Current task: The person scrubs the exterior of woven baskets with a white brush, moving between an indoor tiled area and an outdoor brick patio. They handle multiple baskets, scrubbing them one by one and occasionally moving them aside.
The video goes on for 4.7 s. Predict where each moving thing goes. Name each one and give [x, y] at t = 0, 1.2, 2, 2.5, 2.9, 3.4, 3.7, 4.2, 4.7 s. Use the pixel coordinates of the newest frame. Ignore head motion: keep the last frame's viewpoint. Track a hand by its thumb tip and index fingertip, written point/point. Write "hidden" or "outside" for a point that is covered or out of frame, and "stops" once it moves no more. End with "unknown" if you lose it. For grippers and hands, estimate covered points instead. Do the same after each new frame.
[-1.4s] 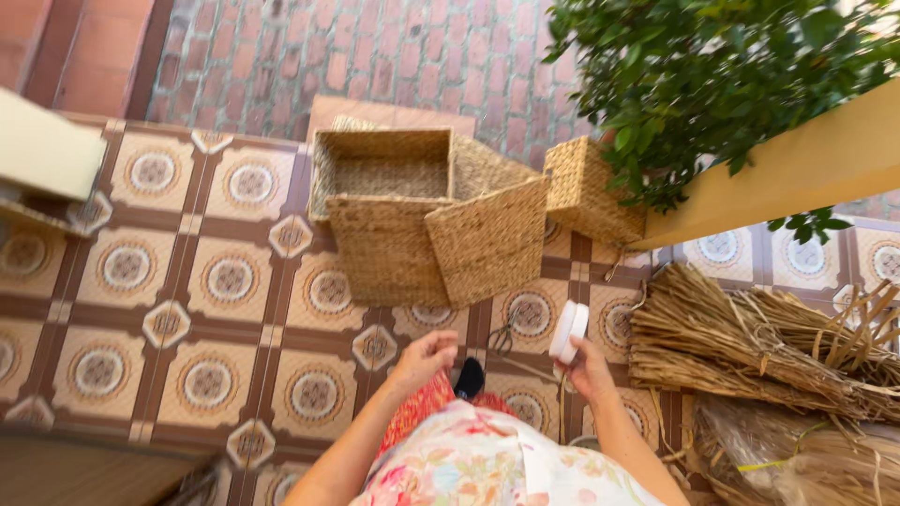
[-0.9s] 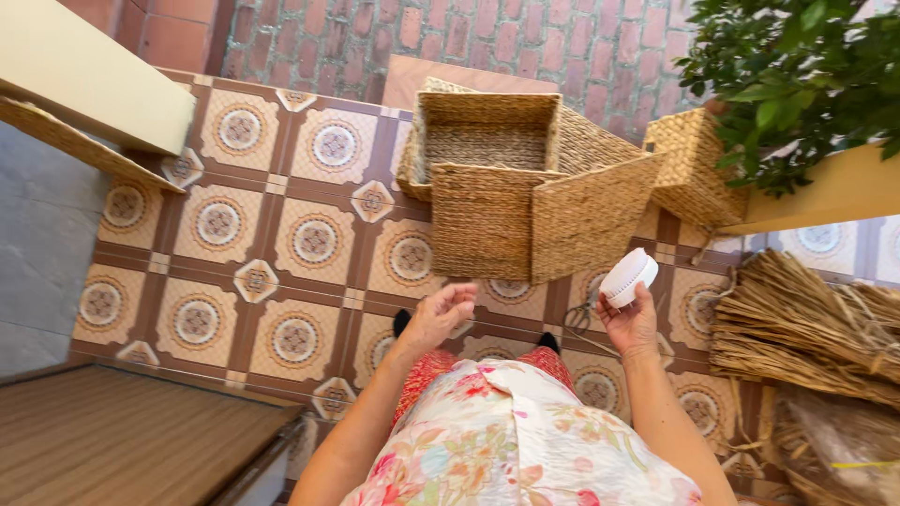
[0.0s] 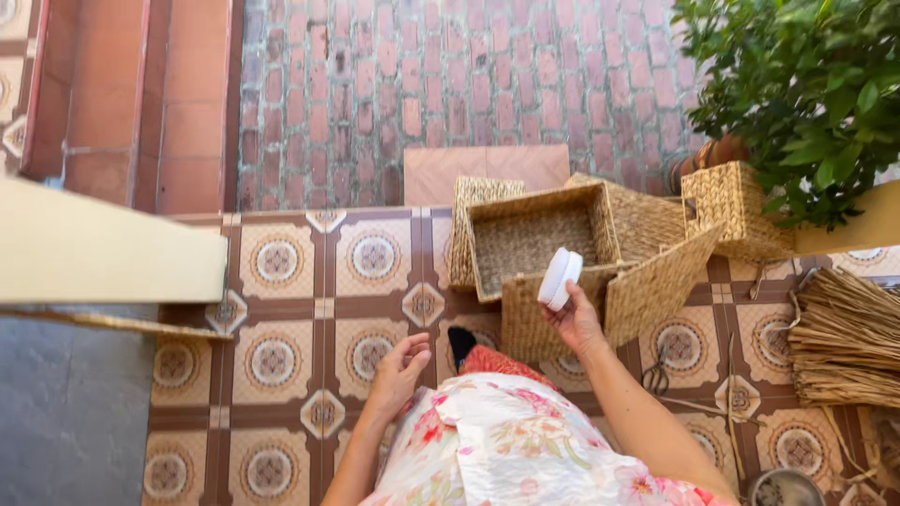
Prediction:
white scrub brush: [560, 278] [478, 134] outside [548, 1] outside outside outside outside outside
left hand: [425, 355]/[425, 338] [354, 63]/[367, 59] outside outside outside outside outside outside outside
right hand: [570, 279]/[555, 280] [480, 139]/[477, 142] outside outside/[546, 6] outside outside outside outside outside

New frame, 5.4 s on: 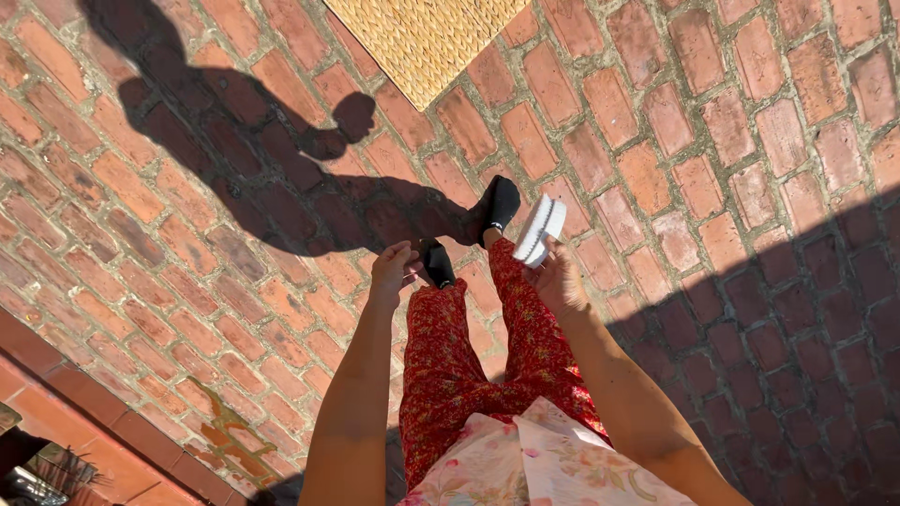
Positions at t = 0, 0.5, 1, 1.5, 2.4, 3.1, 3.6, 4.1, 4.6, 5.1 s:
white scrub brush: [539, 231] [496, 191] [513, 175] [603, 213] outside outside outside outside outside outside
flat woven rectangular panel: [425, 28] [425, 28] [419, 17] [521, 40] outside outside outside outside outside outside
left hand: [407, 246]/[410, 242] [392, 94]/[390, 98] [397, 47]/[401, 57] [509, 79]/[480, 73] outside outside outside outside outside outside
right hand: [554, 239]/[536, 236] [508, 191]/[500, 201] [525, 174]/[510, 189] [628, 231]/[597, 211] outside outside outside outside outside outside

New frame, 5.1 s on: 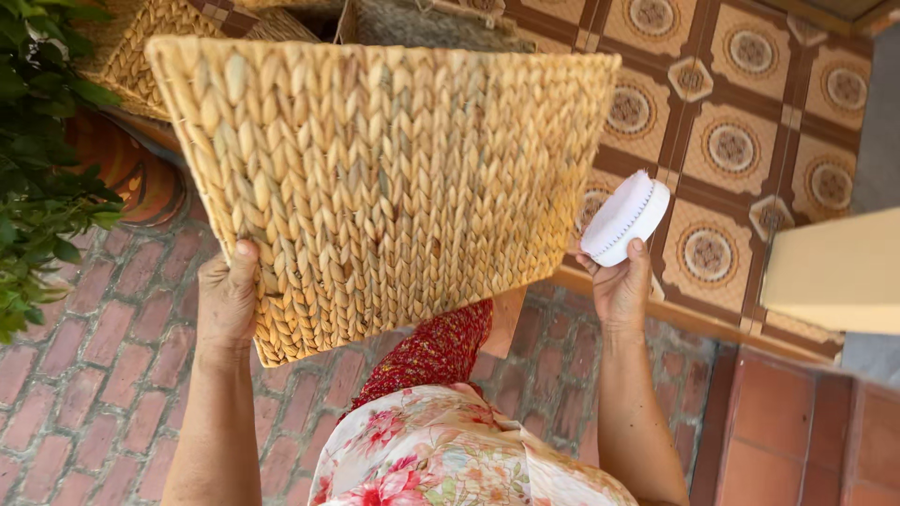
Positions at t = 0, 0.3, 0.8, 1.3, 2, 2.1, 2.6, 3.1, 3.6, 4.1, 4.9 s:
white scrub brush: [626, 219] [697, 93] outside outside outside outside outside outside outside outside outside
flat woven rectangular panel: [387, 190] [503, 78] outside outside outside outside outside outside outside outside outside
left hand: [245, 247]/[271, 239] [393, 110]/[400, 131] outside outside outside outside outside outside outside outside outside
right hand: [639, 239]/[611, 218] [718, 103]/[688, 97] outside outside outside outside outside outside outside outside outside

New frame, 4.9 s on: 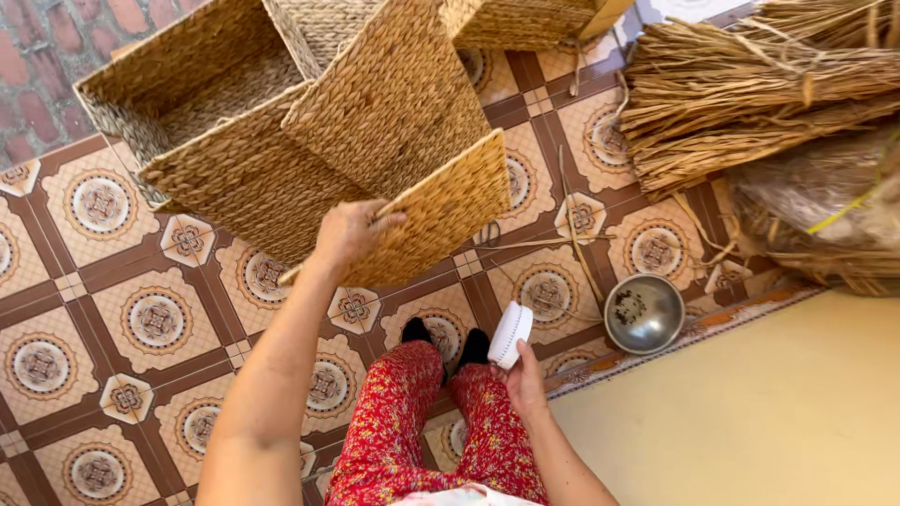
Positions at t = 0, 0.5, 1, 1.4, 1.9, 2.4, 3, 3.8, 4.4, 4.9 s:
white scrub brush: [510, 335] [492, 276] [478, 231] [465, 229] [469, 201] [468, 150] [499, 157] [472, 173] [489, 190] [473, 176]
flat woven rectangular panel: [419, 218] [396, 177] [375, 186] [386, 176] [386, 172] [398, 168] [380, 173] [376, 199] [371, 196] [365, 181]
left hand: [405, 219]/[392, 210] [387, 158]/[374, 147] [337, 213]/[320, 198] [339, 221]/[323, 216] [331, 210]/[334, 205] [340, 215]/[350, 210] [311, 252]/[323, 239] [282, 220]/[291, 215] [287, 224]/[295, 217] [297, 214]/[297, 205]
right hand: [523, 340]/[507, 335] [508, 287]/[499, 276] [490, 231]/[484, 220] [479, 226]/[473, 218] [481, 199]/[477, 192] [480, 151]/[477, 146] [517, 161]/[508, 128] [486, 175]/[480, 165] [485, 189]/[488, 187] [512, 224]/[519, 221]

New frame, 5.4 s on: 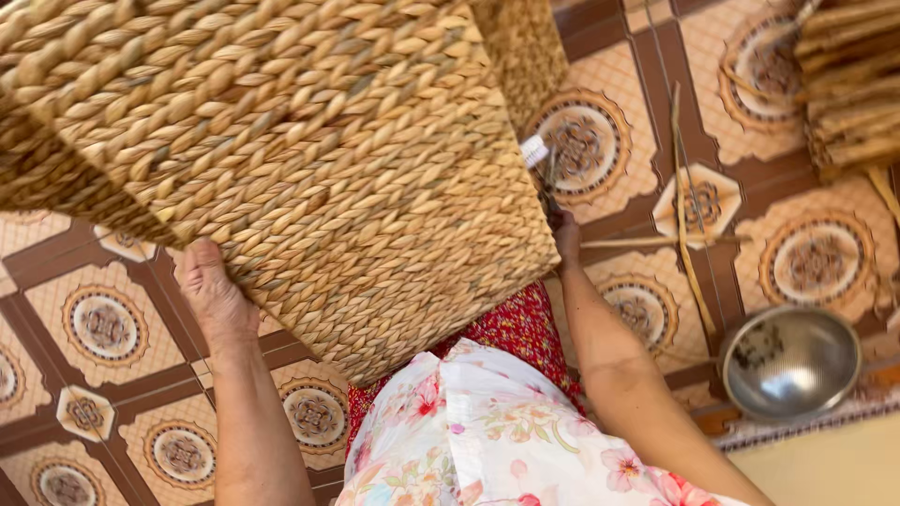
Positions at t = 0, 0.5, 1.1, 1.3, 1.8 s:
flat woven rectangular panel: [316, 169] [319, 156] [359, 152] stops
metal scissors: [548, 190] [563, 182] [463, 131] [247, 92] [210, 79]
left hand: [202, 242]/[221, 245] [135, 215]/[103, 203] outside/[153, 5] outside/[142, 9] outside
right hand: [541, 212]/[547, 206] [536, 208]/[544, 194] [485, 155]/[489, 94] [347, 126]/[304, 56] [304, 105]/[250, 42]

